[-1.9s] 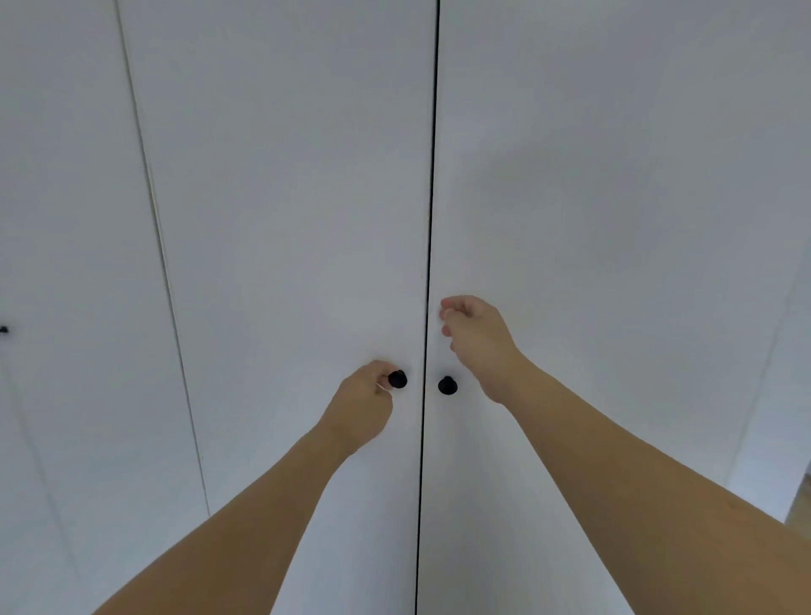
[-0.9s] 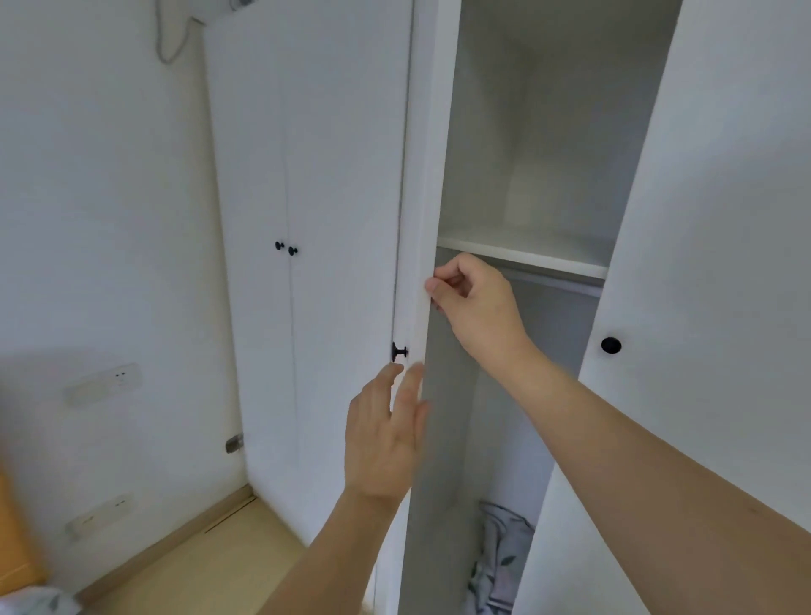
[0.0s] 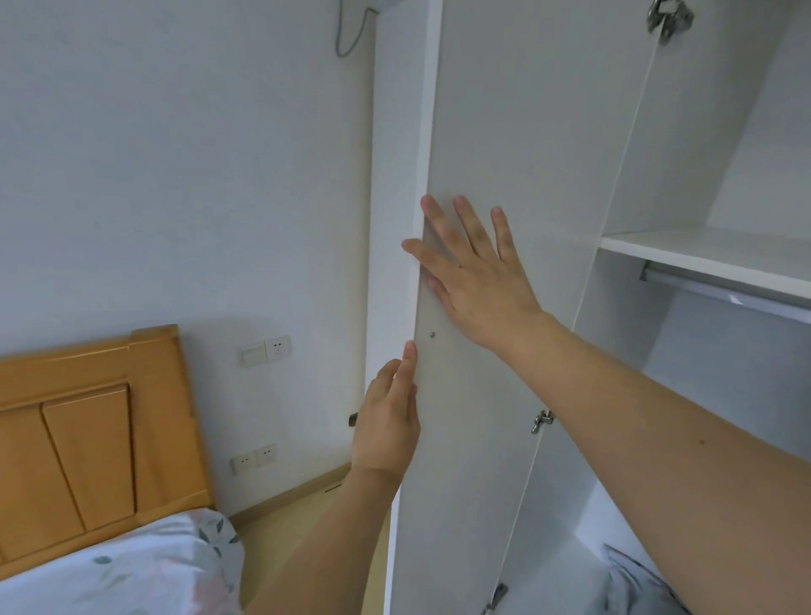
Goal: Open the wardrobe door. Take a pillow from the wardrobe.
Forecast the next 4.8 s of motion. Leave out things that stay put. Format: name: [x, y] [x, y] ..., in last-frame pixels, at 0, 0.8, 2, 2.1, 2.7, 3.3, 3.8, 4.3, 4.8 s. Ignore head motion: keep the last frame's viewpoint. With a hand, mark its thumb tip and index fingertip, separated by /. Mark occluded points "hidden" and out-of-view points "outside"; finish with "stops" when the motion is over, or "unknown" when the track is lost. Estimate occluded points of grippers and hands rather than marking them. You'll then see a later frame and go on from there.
white wardrobe door with black knob: [494, 361] [542, 451] stops
left hand: [408, 389]/[407, 339] [567, 412]/[549, 370] outside outside unknown
right hand: [433, 271]/[415, 238] [717, 288]/[712, 232] outside outside unknown

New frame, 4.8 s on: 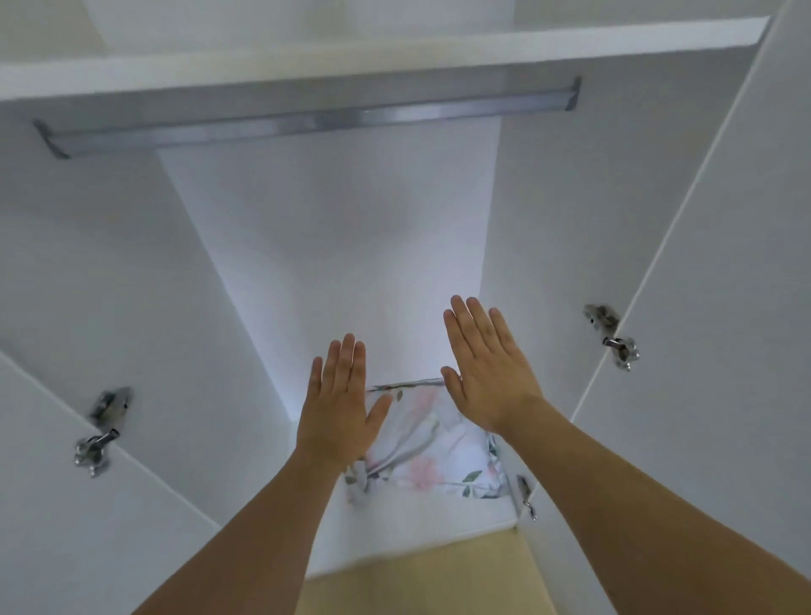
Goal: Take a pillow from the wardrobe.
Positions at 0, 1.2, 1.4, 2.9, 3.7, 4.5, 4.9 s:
white wardrobe door with black knob: [76, 533] [76, 533] [76, 533] [76, 533] [76, 533] [76, 533] outside
floral pillow: [424, 444] [417, 441] [417, 440] [414, 459] [409, 489] outside outside
left hand: [389, 391]/[358, 344] [389, 483]/[401, 458] [391, 480]/[402, 452] [392, 479]/[392, 478] [359, 489]/[367, 490] outside outside
right hand: [444, 358]/[455, 303] [417, 479]/[424, 445] [416, 478]/[425, 440] [427, 470]/[428, 472] [424, 505]/[407, 432] [376, 554]/[375, 559] [308, 589]/[311, 582]

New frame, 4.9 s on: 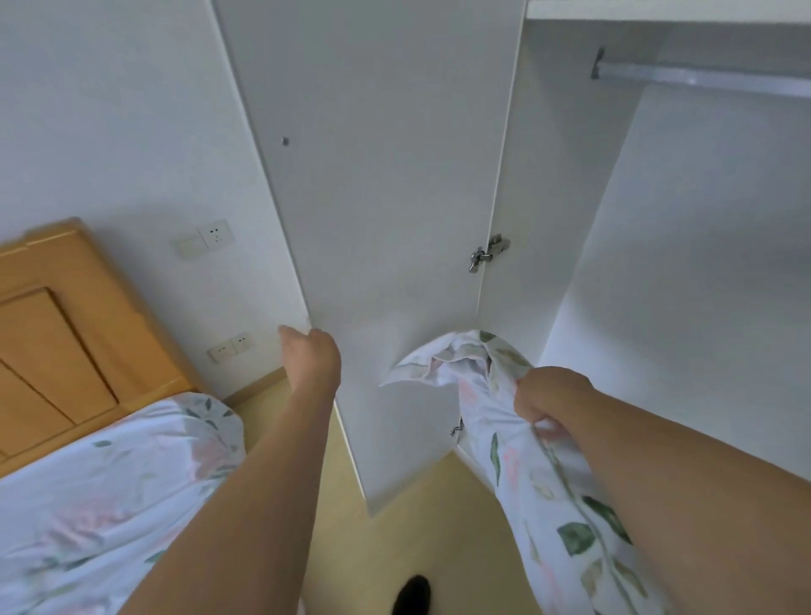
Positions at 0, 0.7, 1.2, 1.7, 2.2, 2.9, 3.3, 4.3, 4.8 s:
white wardrobe door with black knob: [387, 216] [406, 217] [462, 246] [592, 217] [617, 178] [627, 166] [621, 189] stops
floral pillow: [532, 482] [533, 483] [589, 511] [724, 572] [736, 553] [712, 531] [700, 570] outside outside
left hand: [310, 336]/[305, 336] [335, 331]/[339, 349] [472, 382]/[446, 396] [653, 388]/[640, 310] [671, 365]/[685, 293] [679, 342]/[713, 281] [702, 388]/[738, 348] outside unknown
right hand: [535, 406]/[534, 409] [546, 431]/[549, 432] [604, 441]/[604, 436] [744, 490]/[739, 488] [782, 489]/[779, 483] [760, 483]/[762, 478] [762, 520]/[775, 519] outside outside

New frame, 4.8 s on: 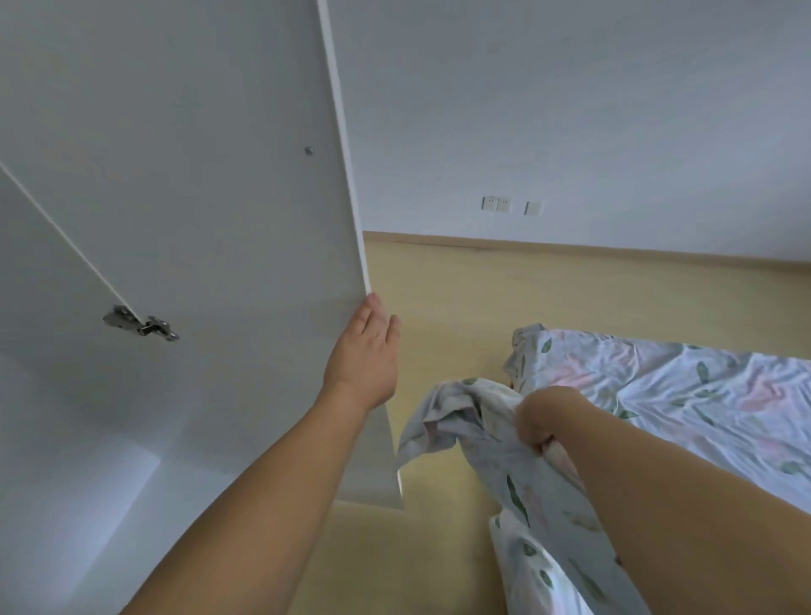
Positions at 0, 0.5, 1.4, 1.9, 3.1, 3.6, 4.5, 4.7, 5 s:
white wardrobe door with black knob: [215, 228] [212, 259] outside outside outside outside hidden hidden hidden
floral pillow: [532, 495] [478, 510] outside outside [228, 521] [210, 523] outside hidden hidden
left hand: [387, 344]/[387, 304] [373, 385]/[370, 389] outside outside outside outside outside unknown
right hand: [531, 442]/[528, 415] [489, 458]/[500, 458] outside [236, 610]/[245, 595] [198, 511]/[202, 510] [185, 508]/[186, 507] outside unknown

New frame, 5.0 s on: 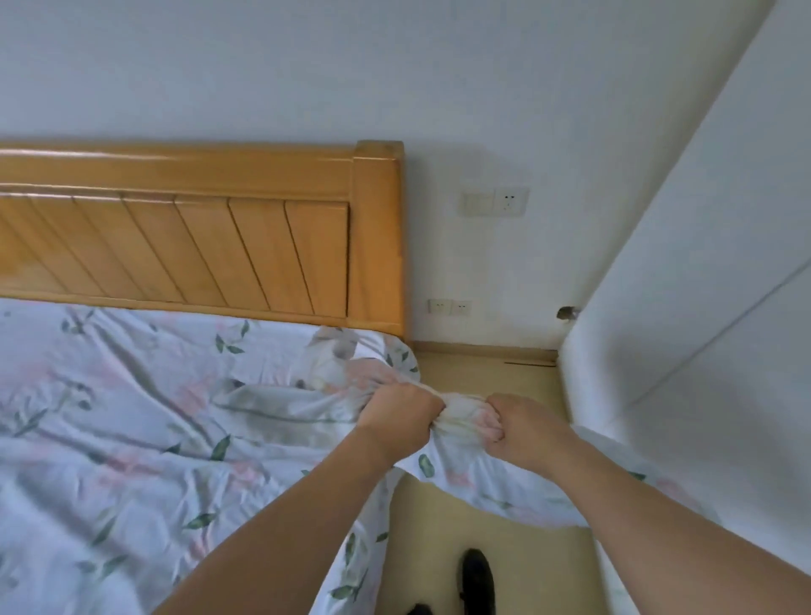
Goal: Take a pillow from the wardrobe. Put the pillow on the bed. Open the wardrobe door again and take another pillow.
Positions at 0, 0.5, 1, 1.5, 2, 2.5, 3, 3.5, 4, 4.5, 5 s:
floral pillow: [463, 450] [325, 381] [222, 326] [240, 383] [246, 386] [253, 375] [257, 380] [257, 359] [257, 359] hidden hidden
left hand: [416, 414]/[428, 420] [263, 379]/[275, 378] [153, 323]/[171, 311] [205, 428]/[197, 433] [257, 411]/[255, 418] [256, 413]/[262, 412] [267, 399]/[270, 407] [306, 311]/[299, 304] [515, 242]/[510, 224] [730, 176]/[738, 151] outside
right hand: [483, 438]/[490, 422] [386, 362]/[387, 358] [253, 308]/[252, 299] [271, 387]/[279, 373] [313, 358]/[335, 349] [322, 346]/[327, 348] [322, 360]/[333, 350] [344, 317]/[353, 304] [580, 270]/[585, 272] [783, 245]/[805, 239] outside

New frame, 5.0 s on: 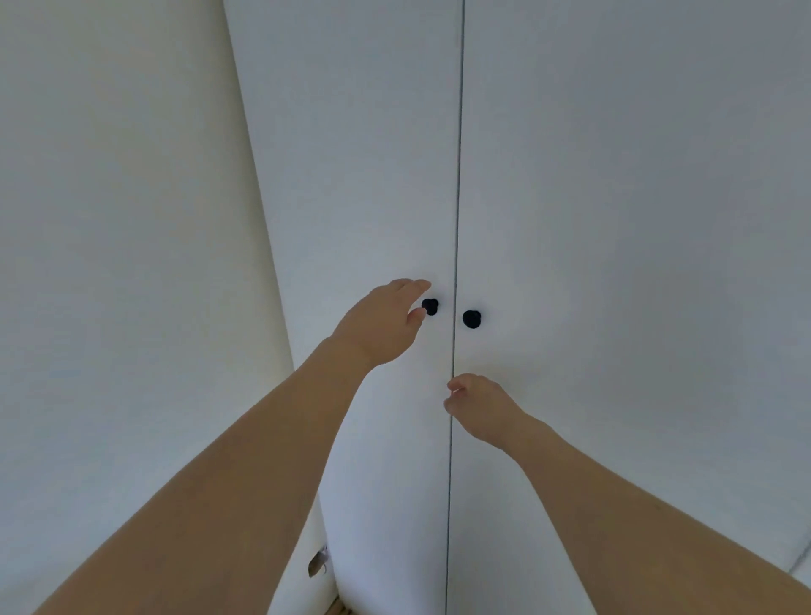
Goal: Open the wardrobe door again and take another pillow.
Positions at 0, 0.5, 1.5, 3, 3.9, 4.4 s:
white wardrobe door with black knob: [367, 260] [363, 270] [284, 260] [160, 293] [208, 263] [208, 263]
left hand: [419, 305]/[424, 279] [408, 315]/[433, 298] [310, 333]/[278, 260] outside [253, 285]/[217, 247] [439, 310]/[432, 278]
right hand: [450, 397]/[448, 382] [466, 394]/[459, 382] [319, 435]/[318, 376] [125, 376]/[122, 306] [331, 241]/[317, 188] [458, 201]/[456, 141]

